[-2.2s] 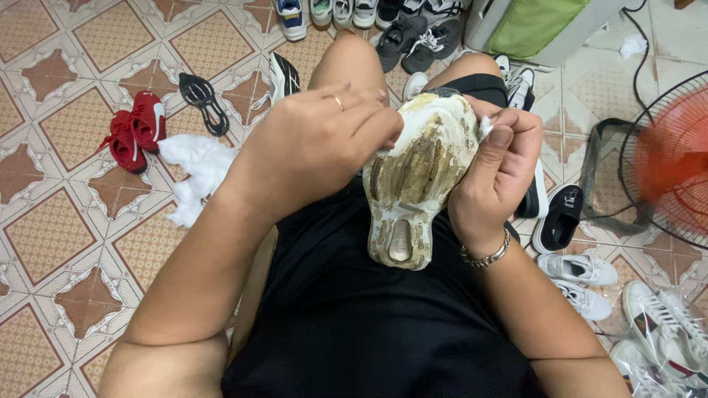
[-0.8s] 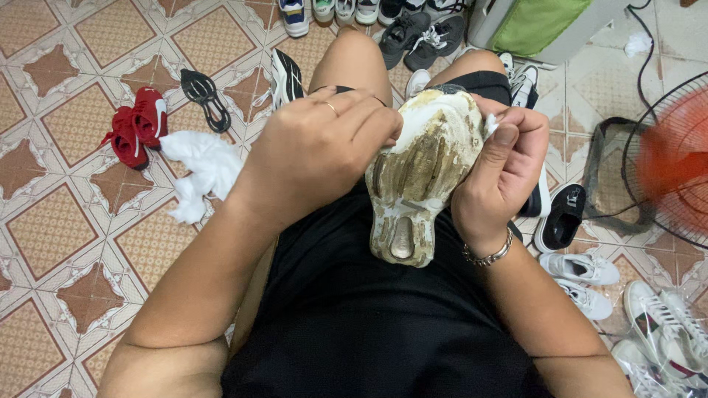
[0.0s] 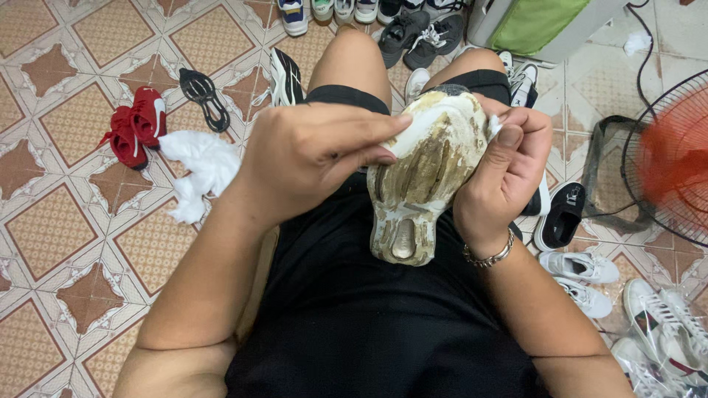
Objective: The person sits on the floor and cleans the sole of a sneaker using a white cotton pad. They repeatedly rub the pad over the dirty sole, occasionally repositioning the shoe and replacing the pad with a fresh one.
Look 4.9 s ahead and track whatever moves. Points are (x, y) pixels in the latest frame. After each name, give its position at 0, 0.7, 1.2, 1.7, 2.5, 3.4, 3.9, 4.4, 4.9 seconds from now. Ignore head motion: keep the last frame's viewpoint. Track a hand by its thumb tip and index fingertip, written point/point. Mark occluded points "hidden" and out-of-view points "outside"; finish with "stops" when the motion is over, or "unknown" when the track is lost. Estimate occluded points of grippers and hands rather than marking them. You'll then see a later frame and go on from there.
black sneaker with stained white sole: (424, 174) (426, 174) (432, 173) (433, 176) (435, 173) (440, 180) (429, 189) (420, 193) (419, 185)
small white cotton pad: (494, 124) (500, 122) (507, 124) (507, 139) (515, 133) (521, 136) (459, 168) (434, 177) (435, 161)
left hand: (394, 157)/(403, 124) (397, 134)/(382, 130) (397, 141)/(389, 129) (387, 143)/(384, 142) (358, 112)/(361, 113) (453, 193)/(436, 127) (446, 197)/(434, 148) (441, 197)/(433, 143) (433, 194)/(428, 138)
right hand: (509, 129)/(498, 128) (514, 126)/(501, 126) (521, 128)/(508, 128) (519, 144)/(511, 140) (528, 138)/(516, 136) (533, 144)/(542, 136) (466, 165)/(479, 160) (452, 165)/(452, 167) (446, 155)/(446, 156)

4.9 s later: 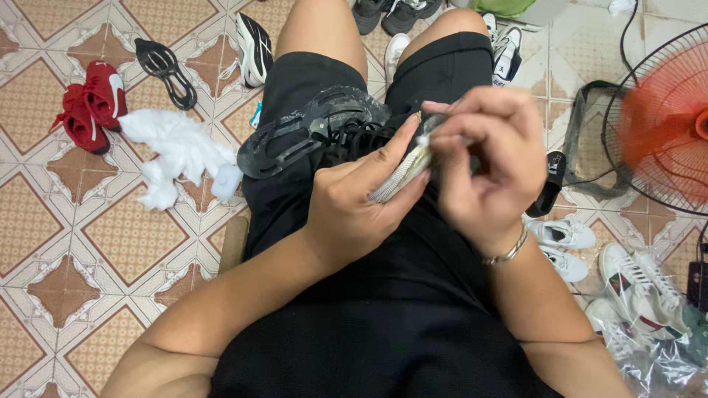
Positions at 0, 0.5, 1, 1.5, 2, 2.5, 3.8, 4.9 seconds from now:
black sneaker with stained white sole: (407, 168) (409, 163) (405, 159) (399, 155) (390, 152) (388, 144) (387, 140) (385, 135)
small white cotton pad: (424, 142) (427, 133) (425, 133) (408, 143) (392, 152) (375, 162) hidden hidden
left hand: (422, 177)/(416, 116) (422, 174)/(412, 112) (419, 171)/(407, 109) (413, 168)/(403, 105) (404, 169)/(402, 102) (404, 163)/(400, 95) stops
right hand: (435, 135)/(436, 136) (440, 122)/(441, 126) (441, 124)/(437, 126) (424, 130)/(426, 133) (407, 148)/(407, 150) (393, 148)/(398, 147) (389, 128)/(394, 123) (394, 111)/(401, 110)

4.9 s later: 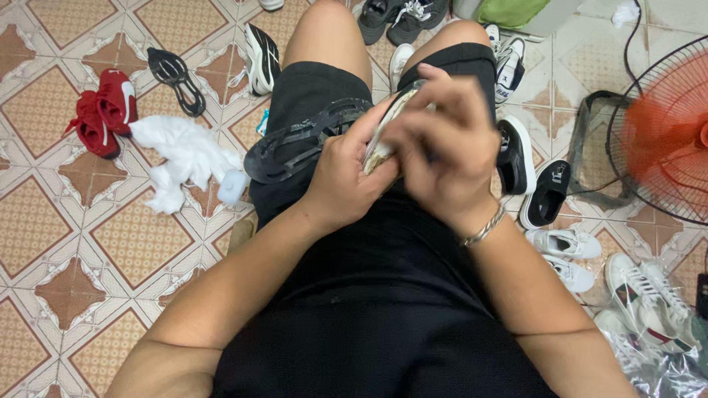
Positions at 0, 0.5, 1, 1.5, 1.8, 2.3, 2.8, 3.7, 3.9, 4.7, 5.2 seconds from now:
black sneaker with stained white sole: (386, 135) (392, 137) (398, 139) (400, 139) (397, 142) (397, 141) (399, 144) (408, 161) (404, 162) stops
small white cotton pad: hidden (409, 102) (412, 96) (416, 93) (413, 95) (410, 93) (412, 97) (463, 92) (460, 96) (463, 90) (452, 92)
left hand: (403, 159)/(395, 96) (405, 161)/(393, 100) (409, 163)/(393, 101) (407, 165)/(392, 104) (405, 162)/(391, 100) (405, 167)/(389, 103) (409, 171)/(395, 107) (389, 147)/(394, 122) (378, 148)/(393, 124) (391, 132)/(388, 95) (387, 141)/(392, 124)
right hand: (395, 111)/(402, 110) (403, 117)/(406, 113) (417, 93)/(422, 94) (426, 95)/(431, 95) (421, 99)/(425, 98) (418, 98)/(423, 100) (422, 102)/(425, 102) (466, 105)/(476, 106) (463, 107)/(475, 109) (467, 102)/(476, 104) (457, 107)/(467, 108)

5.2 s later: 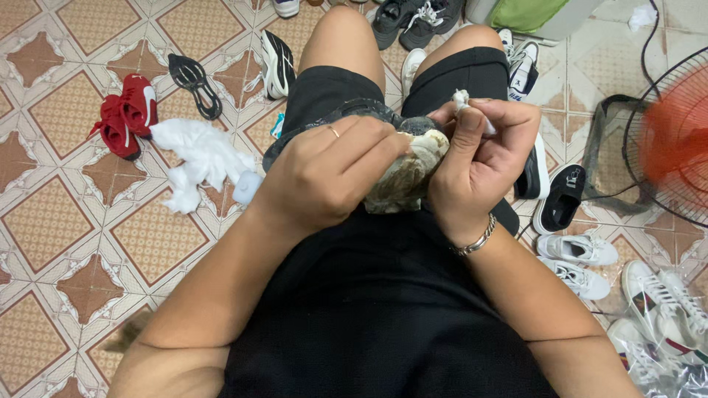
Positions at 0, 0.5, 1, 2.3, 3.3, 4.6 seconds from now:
left hand: (397, 149)/(402, 133) (406, 130)/(392, 122) (402, 161)/(408, 125) (403, 144)/(408, 128) (404, 159)/(407, 123) (403, 148)/(406, 134)

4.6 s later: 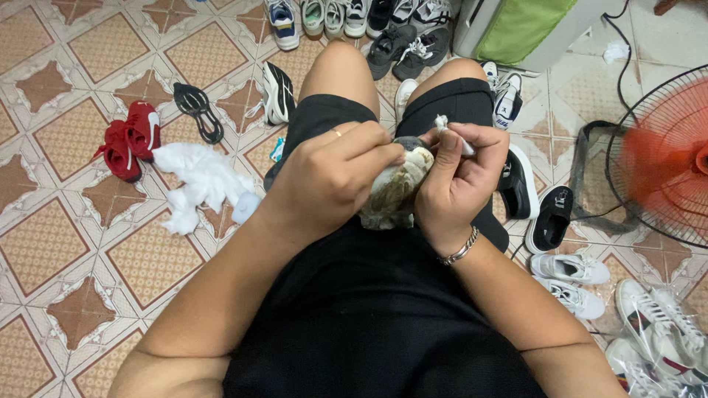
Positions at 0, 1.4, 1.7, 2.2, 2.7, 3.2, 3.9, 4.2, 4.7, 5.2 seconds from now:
black sneaker with stained white sole: (396, 186) (394, 189) (392, 187) (400, 183) (406, 180) (412, 172) (411, 171) (413, 169) (408, 170) (406, 171)
small white cotton pad: (442, 124) (438, 138) (448, 132) (465, 128) (467, 124) (475, 112) (479, 107) (479, 107) (474, 109) (472, 109)
left hand: (396, 165)/(398, 152) (390, 160)/(382, 157) (363, 135)/(364, 140) (355, 155)/(371, 126) (380, 148)/(381, 146) (393, 158)/(385, 150) (390, 159)/(390, 145) (386, 158)/(386, 140) (377, 157)/(387, 148) (377, 155)/(371, 153)
right hand: (446, 136)/(457, 133) (444, 149)/(456, 146) (453, 144)/(465, 141) (469, 138)/(476, 140) (471, 135)/(479, 137) (477, 121)/(484, 126) (481, 118)/(488, 122) (482, 119)/(489, 122) (476, 119)/(483, 124) (475, 118)/(480, 122)

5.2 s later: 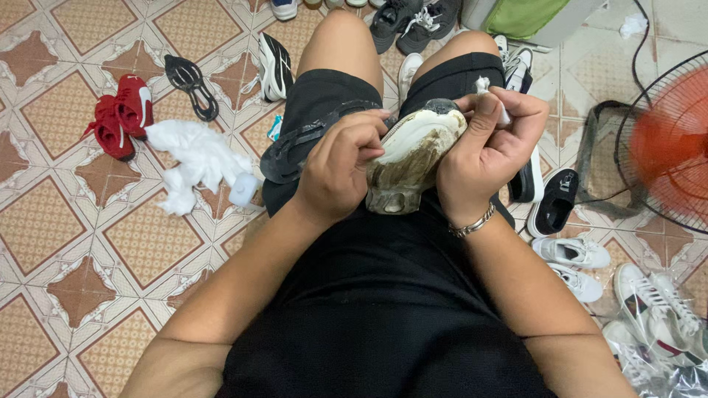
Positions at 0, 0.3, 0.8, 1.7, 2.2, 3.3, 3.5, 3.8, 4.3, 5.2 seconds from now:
black sneaker with stained white sole: (412, 155) (414, 155) (413, 153) (415, 156) (415, 157) (421, 157) (421, 155) (422, 159) (424, 159) (440, 158)
small white cotton pad: (483, 87) (484, 86) (482, 85) (485, 89) (486, 88) (488, 89) (489, 88) (491, 91) (494, 92) (518, 92)
left hand: (381, 137)/(374, 135) (393, 149)/(381, 116) (384, 130)/(385, 124) (403, 140)/(392, 104) (392, 150)/(398, 110) (412, 137)/(403, 111) (419, 122)/(410, 115) (416, 130)/(418, 117) (405, 153)/(418, 109) (424, 146)/(436, 122)
right hand: (486, 97)/(491, 102) (487, 97)/(492, 101) (484, 95)/(491, 99) (486, 101)/(493, 104) (490, 96)/(496, 98) (490, 102)/(500, 102) (490, 101)/(499, 101) (494, 100)/(501, 101) (497, 101)/(503, 101) (518, 98)/(525, 102)

